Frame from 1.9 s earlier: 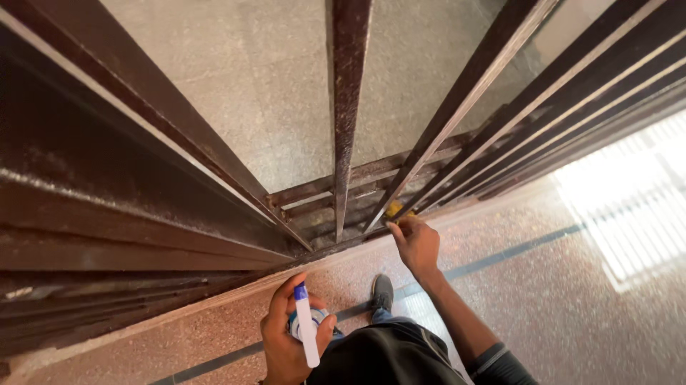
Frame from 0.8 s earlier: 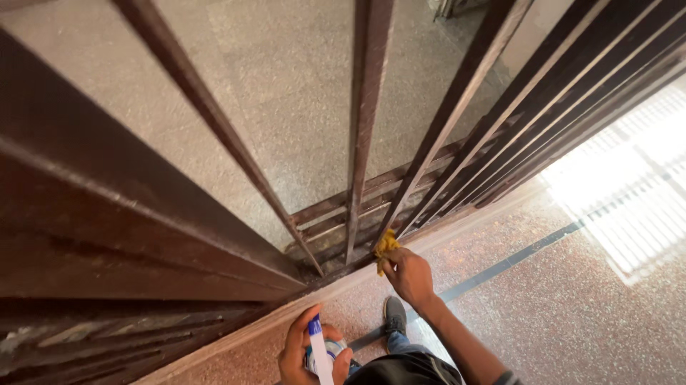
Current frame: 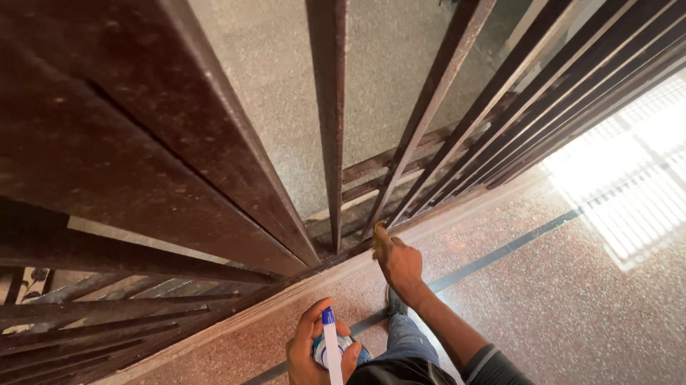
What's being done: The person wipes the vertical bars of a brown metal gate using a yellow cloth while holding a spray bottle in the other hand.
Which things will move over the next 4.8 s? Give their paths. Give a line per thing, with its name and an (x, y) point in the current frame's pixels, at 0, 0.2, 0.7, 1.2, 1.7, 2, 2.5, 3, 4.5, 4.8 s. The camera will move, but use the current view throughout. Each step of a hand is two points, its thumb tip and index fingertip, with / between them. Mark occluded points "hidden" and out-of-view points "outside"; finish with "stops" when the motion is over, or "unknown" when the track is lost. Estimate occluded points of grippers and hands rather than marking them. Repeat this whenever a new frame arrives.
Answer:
yellow cloth: (378, 237) (377, 231) (370, 259) (373, 241) (386, 262) (409, 219) (375, 241) (376, 243) (352, 252) (363, 250)
spray bottle with blue nozzle: (333, 348) (335, 346) (333, 346) (335, 348) (336, 346) (338, 344) (343, 342) stops
left hand: (355, 345)/(328, 298) (354, 345)/(328, 299) (356, 342)/(329, 298) (358, 343)/(328, 299) (359, 340)/(329, 297) (360, 341)/(330, 297) (365, 335)/(332, 293) stops
right hand: (373, 244)/(380, 225) (373, 244)/(377, 222) (371, 262)/(379, 239) (377, 244)/(371, 221) (406, 243)/(398, 227) (418, 209)/(415, 211) (384, 229)/(380, 221) (372, 240)/(372, 226) (354, 264)/(352, 240) (367, 253)/(366, 230)

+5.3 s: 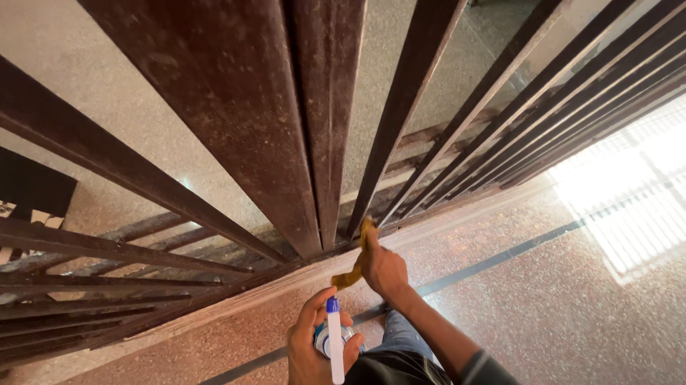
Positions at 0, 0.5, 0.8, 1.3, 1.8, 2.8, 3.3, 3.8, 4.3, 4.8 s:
yellow cloth: (359, 257) (392, 244) (376, 226) (385, 235) (382, 233) (378, 233) (374, 236) (394, 229) (386, 231) (357, 235)
spray bottle with blue nozzle: (336, 339) (334, 337) (339, 339) (334, 339) (339, 339) (345, 338) (353, 332) (348, 332) (346, 333) (335, 336)
left hand: (359, 336)/(330, 286) (355, 335)/(331, 286) (363, 335)/(336, 286) (356, 337)/(328, 288) (363, 338)/(335, 288) (366, 337)/(341, 289) (376, 332)/(351, 283) (370, 332)/(345, 283) (367, 333)/(342, 283) (356, 334)/(329, 287)
right hand: (360, 255)/(365, 230) (409, 241)/(401, 243) (368, 232)/(369, 219) (398, 226)/(398, 216) (396, 222)/(387, 219) (381, 227)/(383, 223) (378, 230)/(381, 228) (393, 224)/(394, 218) (387, 236)/(382, 229) (362, 232)/(359, 220)

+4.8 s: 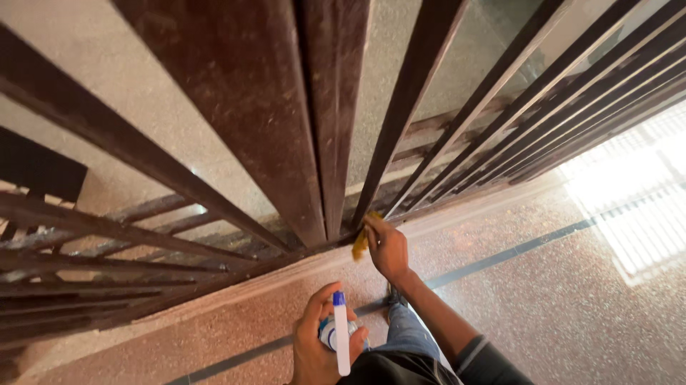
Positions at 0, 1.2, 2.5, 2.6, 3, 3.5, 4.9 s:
yellow cloth: (364, 233) (353, 240) (434, 237) (442, 227) (399, 227) (383, 227) (400, 158)
spray bottle with blue nozzle: (341, 333) (333, 339) (337, 343) (337, 342) (342, 344) (349, 353) (357, 333)
left hand: (362, 331)/(336, 284) (354, 337)/(328, 288) (360, 341)/(333, 293) (361, 341)/(333, 293) (365, 344)/(338, 297) (374, 351)/(342, 306) (364, 345)/(344, 298)
right hand: (370, 230)/(368, 218) (350, 257)/(348, 239) (448, 231)/(445, 227) (449, 232)/(448, 225) (373, 249)/(382, 230) (369, 251)/(369, 240) (410, 181)/(414, 145)

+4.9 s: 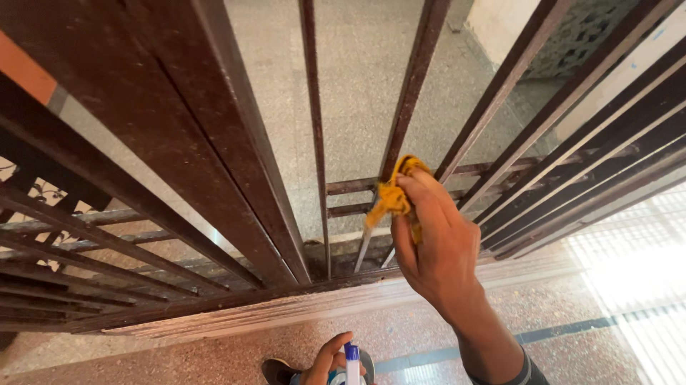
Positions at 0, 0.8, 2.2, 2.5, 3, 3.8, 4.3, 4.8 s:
yellow cloth: (397, 192) (422, 200) (368, 188) (393, 127) (312, 168) (310, 211) (274, 190) (254, 274)
spray bottle with blue nozzle: (350, 370) (355, 359) (357, 346) (344, 337) (305, 328) (323, 323) (291, 326) (241, 331)
left hand: (356, 384)/(342, 333) (355, 365)/(348, 325) (356, 354)/(350, 318) (342, 350)/(337, 313) (304, 335)/(304, 300) (343, 330)/(324, 288) (295, 323)/(301, 294) (252, 340)/(254, 296)
right hand: (404, 213)/(408, 183) (412, 230)/(433, 195) (378, 189)/(391, 187) (415, 144)/(431, 141) (320, 190)/(330, 188) (313, 218)/(308, 209) (291, 195)/(283, 194) (260, 288)/(269, 274)

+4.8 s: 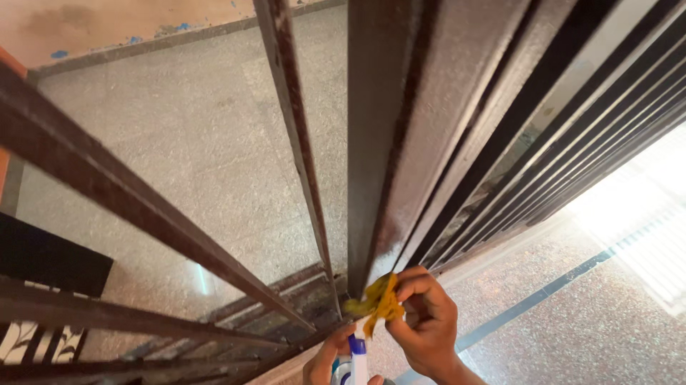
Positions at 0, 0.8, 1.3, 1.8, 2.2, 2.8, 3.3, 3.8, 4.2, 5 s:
yellow cloth: (378, 301) (453, 355) (439, 259) (403, 302) (471, 225) (449, 107) (391, 318) (381, 301) (406, 272) (409, 282)
spray bottle with blue nozzle: (355, 366) outside outside outside outside outside outside outside outside outside
left hand: (371, 371)/(351, 326) outside/(388, 375) outside/(374, 379) outside/(360, 371) outside/(366, 377) outside/(375, 370) outside/(365, 383) outside outside outside
right hand: (387, 314)/(398, 296) (451, 374)/(450, 365) (434, 268)/(442, 238) (406, 303)/(414, 274) (438, 251)/(461, 235) (367, 237)/(418, 153) (398, 314)/(389, 304) (385, 298)/(390, 301) (390, 279)/(396, 276) (393, 276)/(409, 265)

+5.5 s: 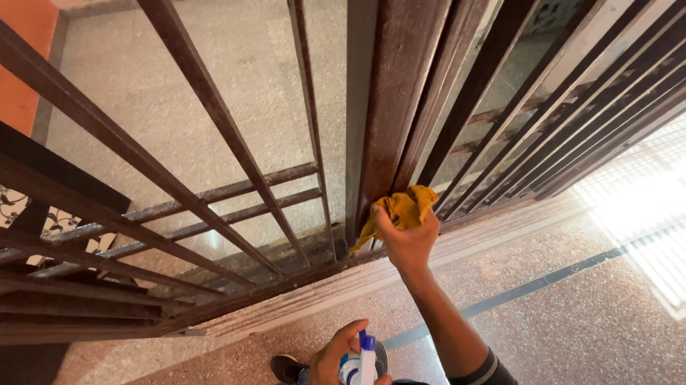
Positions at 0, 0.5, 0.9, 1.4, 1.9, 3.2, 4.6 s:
yellow cloth: (401, 211) (399, 218) (397, 220) (395, 216) (384, 230) (358, 332) (300, 214)
spray bottle with blue nozzle: (363, 365) (365, 367) (362, 360) (362, 363) (361, 365) (369, 371) (283, 364)
left hand: (385, 378)/(359, 320) (386, 377)/(364, 322) (383, 370)/(361, 315) (383, 376)/(360, 320) (382, 375)/(358, 319) (393, 382)/(356, 336) (301, 379)/(294, 322)
right hand: (378, 205)/(397, 194) (374, 215)/(391, 207) (378, 219)/(388, 214) (374, 213)/(388, 210) (372, 222)/(382, 215) (379, 349)/(366, 312) (301, 230)/(288, 195)

